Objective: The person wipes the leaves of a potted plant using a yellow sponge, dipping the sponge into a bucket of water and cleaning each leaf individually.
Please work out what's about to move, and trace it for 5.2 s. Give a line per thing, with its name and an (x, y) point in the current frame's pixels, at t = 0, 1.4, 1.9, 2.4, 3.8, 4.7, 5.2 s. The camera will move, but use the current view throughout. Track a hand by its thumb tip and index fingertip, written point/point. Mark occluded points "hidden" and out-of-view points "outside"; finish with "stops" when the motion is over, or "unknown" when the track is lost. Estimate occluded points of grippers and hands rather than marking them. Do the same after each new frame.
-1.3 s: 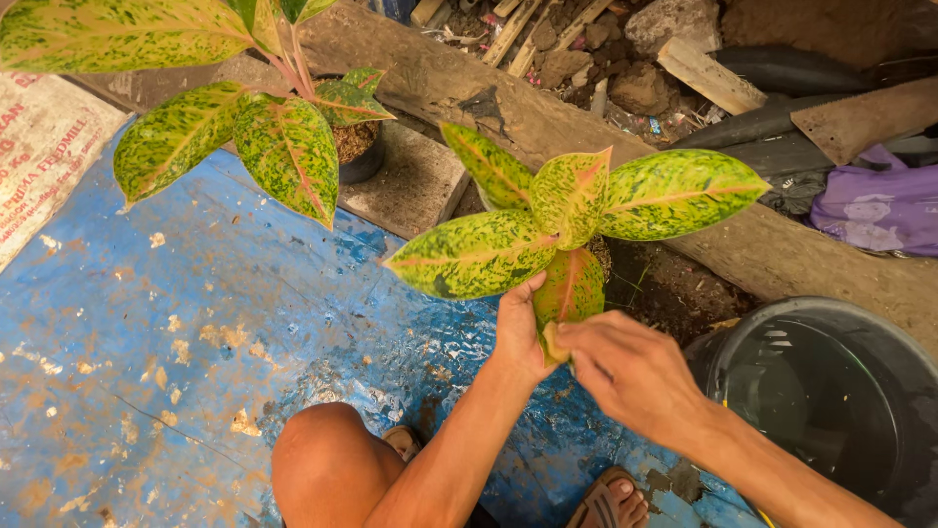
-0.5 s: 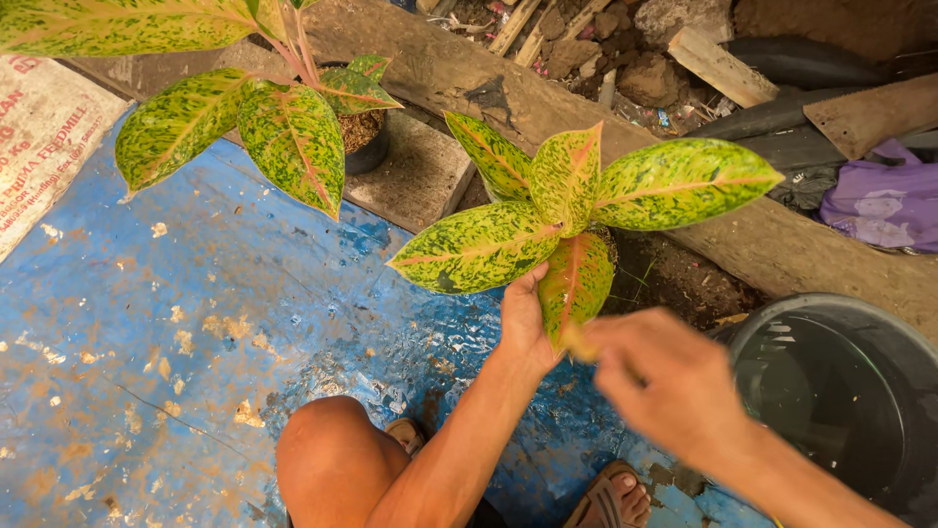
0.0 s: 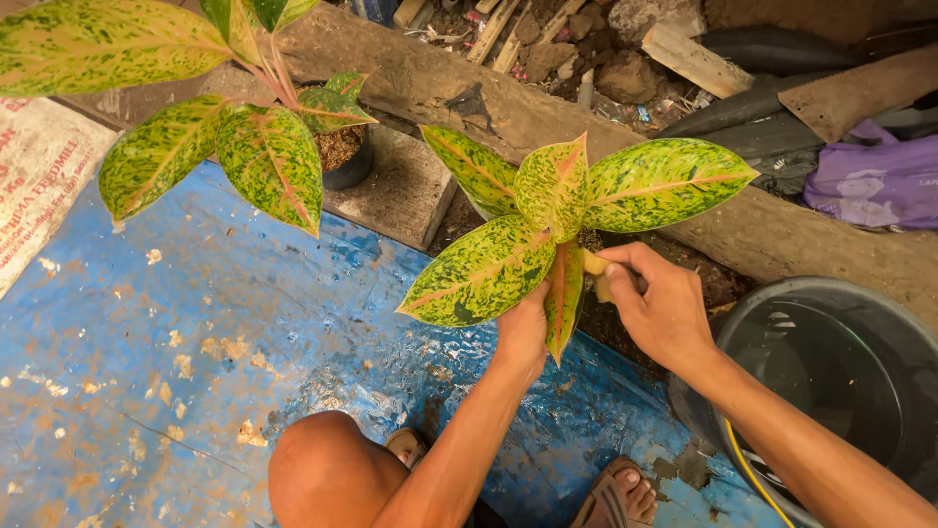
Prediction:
yellow sponge: (596, 268) (561, 250) (573, 263) (567, 255) (527, 334) (545, 269) (540, 351)
left hand: (544, 276)/(542, 251) (525, 274)/(553, 259) (509, 267)/(543, 245) (506, 270)/(537, 244) (501, 271)/(538, 239) (516, 269)/(558, 254) (520, 270)/(549, 251)
right hand: (613, 270)/(606, 258) (584, 255)/(573, 232) (588, 269)/(582, 252) (581, 268)/(573, 255) (558, 334)/(545, 323) (566, 283)/(554, 266) (571, 349)/(556, 335)

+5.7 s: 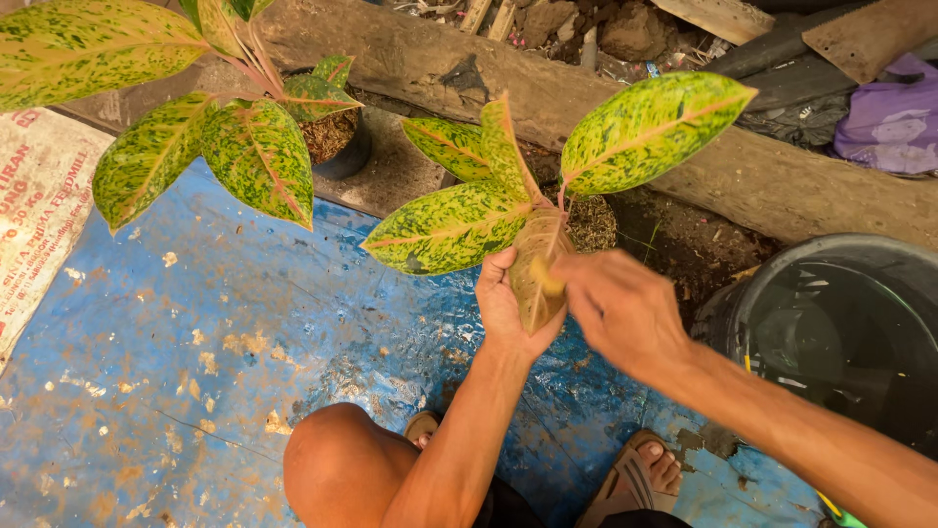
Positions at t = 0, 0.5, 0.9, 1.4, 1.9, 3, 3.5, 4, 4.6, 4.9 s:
yellow sponge: (545, 274) (526, 348) (528, 340) hidden hidden (889, 325) (821, 299) (845, 318) (738, 296) (674, 284)
left hand: (510, 248)/(546, 221) (513, 246)/(547, 218) (516, 243)/(546, 216) (626, 292)/(601, 217) (639, 306)/(607, 226) (517, 245)/(512, 244) (661, 306)/(652, 248) (652, 296)/(681, 241) (530, 278)/(550, 244) (519, 263)/(532, 236)
right hand: (571, 287)/(558, 272) (555, 362)/(544, 344) (555, 355)/(541, 335) (730, 300)/(684, 262) (767, 264)/(721, 235) (905, 285)/(833, 250) (869, 277)/(796, 237) (886, 297)/(807, 253) (767, 277)/(716, 238) (688, 269)/(654, 232)

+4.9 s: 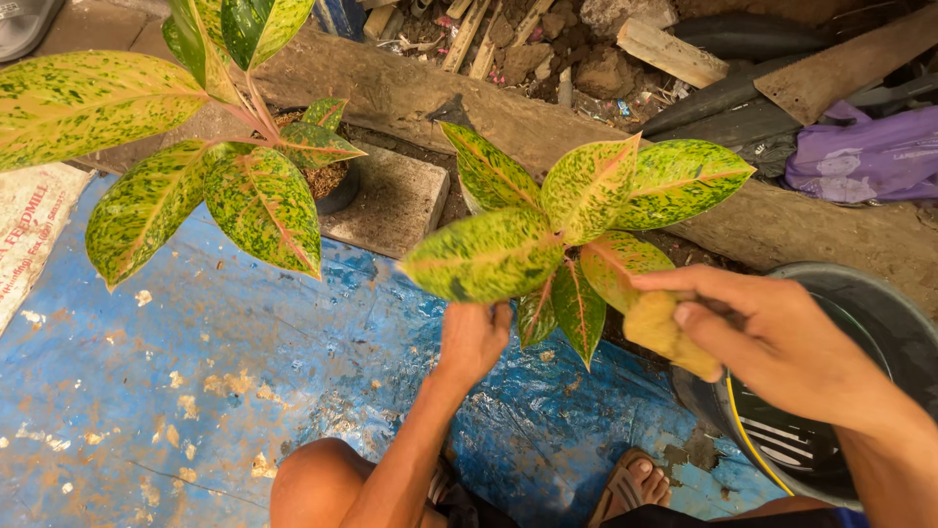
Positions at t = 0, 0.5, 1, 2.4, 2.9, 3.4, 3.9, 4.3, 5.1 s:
yellow sponge: (667, 330) (532, 273) (539, 279) (503, 276) (495, 303) (502, 320) (509, 330) (480, 410) (549, 270)
left hand: (511, 304)/(522, 276) (508, 261)/(538, 252) (517, 265)/(537, 260) (494, 244)/(544, 226) (473, 258)/(546, 261) (472, 254)/(545, 253) (478, 258)/(552, 261) (482, 256)/(557, 258) (509, 263)/(542, 244)
right hand: (680, 316)/(645, 279) (555, 297)/(544, 271) (565, 296)/(552, 286) (552, 298)/(527, 278) (547, 315)/(518, 296) (535, 342)/(521, 324) (546, 375)/(517, 351) (532, 424)/(504, 394) (580, 281)/(568, 271)

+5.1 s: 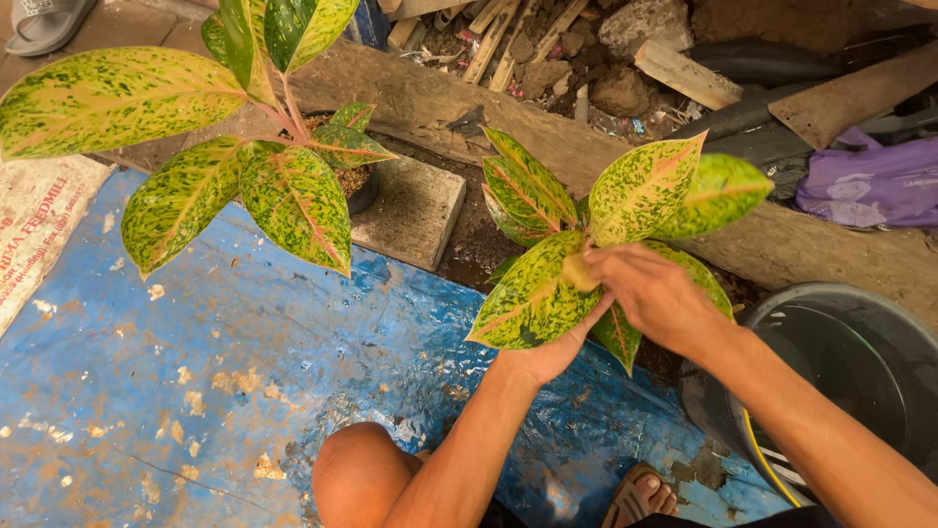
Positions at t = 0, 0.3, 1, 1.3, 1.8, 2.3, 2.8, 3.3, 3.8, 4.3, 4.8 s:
yellow sponge: (580, 270) (586, 263) (585, 269) (567, 283) (567, 272) (545, 315) (502, 332) (488, 345) (483, 372) (712, 264) (780, 265)
left hand: (539, 263)/(573, 245) (529, 258)/(571, 244) (510, 253)/(574, 238) (507, 250)/(575, 239) (542, 267)/(573, 250) (516, 255)/(575, 251) (486, 260)/(547, 254) (486, 269)/(550, 248) (507, 271)/(566, 256) (575, 376)/(579, 278) (568, 342)/(598, 249)
right hand: (611, 283)/(600, 272) (616, 278)/(604, 257) (612, 294)/(600, 274) (599, 299)/(586, 279) (591, 287)/(568, 269) (570, 333)/(554, 325) (548, 340)/(532, 322) (522, 386)/(510, 354) (520, 410)/(500, 371) (753, 277)/(747, 244) (821, 282)/(824, 243)

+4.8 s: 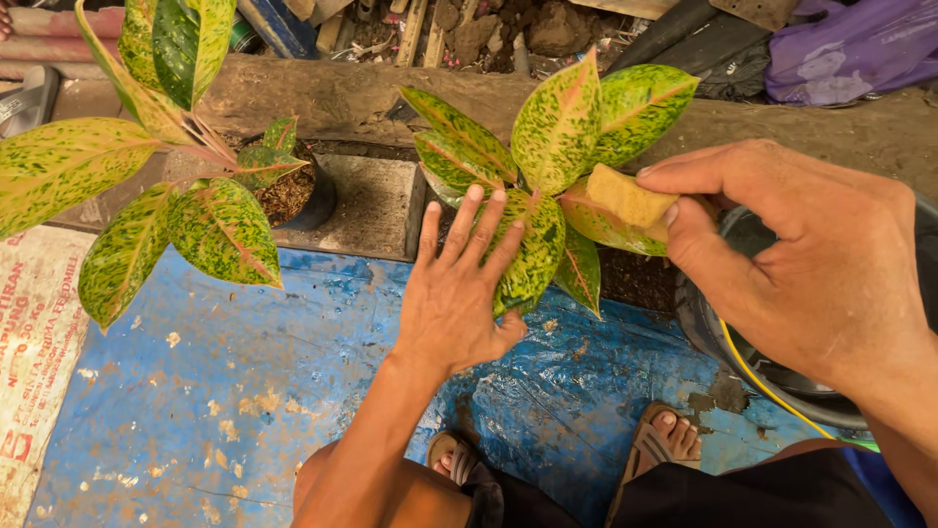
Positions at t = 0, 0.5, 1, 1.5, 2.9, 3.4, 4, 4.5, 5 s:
yellow sponge: (630, 201) (739, 134) (551, 192) (500, 187) (491, 187) (482, 191) (464, 204) (425, 233) (449, 247)
left hand: (512, 317)/(517, 220) (534, 307)/(542, 230) (457, 201)/(493, 170) (434, 209)/(477, 179) (427, 213)/(475, 199) (427, 212)/(471, 199) (391, 193)/(474, 191) (375, 193)/(471, 194) (421, 206)/(467, 203)
right hand: (672, 208)/(663, 169) (766, 128)/(736, 105) (569, 198)/(564, 164) (518, 211)/(518, 184) (504, 207)/(506, 186) (492, 217)/(490, 195) (478, 227)/(470, 209) (459, 248)/(440, 232) (478, 261)/(464, 251)

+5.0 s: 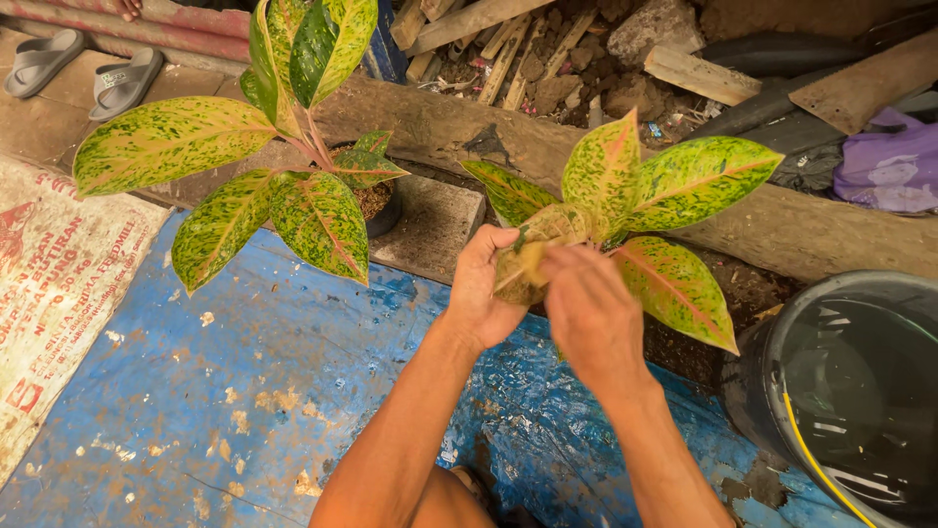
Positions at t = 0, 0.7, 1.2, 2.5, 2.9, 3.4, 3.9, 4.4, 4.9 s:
yellow sponge: (533, 261) (617, 214) (652, 199) (571, 241) (566, 247) (593, 226) (562, 229) (566, 222) (541, 246)
left hand: (508, 221)/(549, 226) (537, 264)/(574, 204) (587, 301)/(621, 213) (548, 192)/(548, 216) (551, 194)/(549, 221) (539, 187)/(555, 207) (542, 191)/(562, 212) (554, 193)/(550, 219) (517, 186)/(540, 208)
right hand: (558, 279)/(549, 267) (630, 221)/(624, 209) (654, 215)/(653, 213) (576, 259)/(583, 242) (569, 265)/(576, 251) (596, 247)/(608, 236) (567, 249)/(568, 227) (574, 246)/(578, 237) (560, 259)/(559, 246)

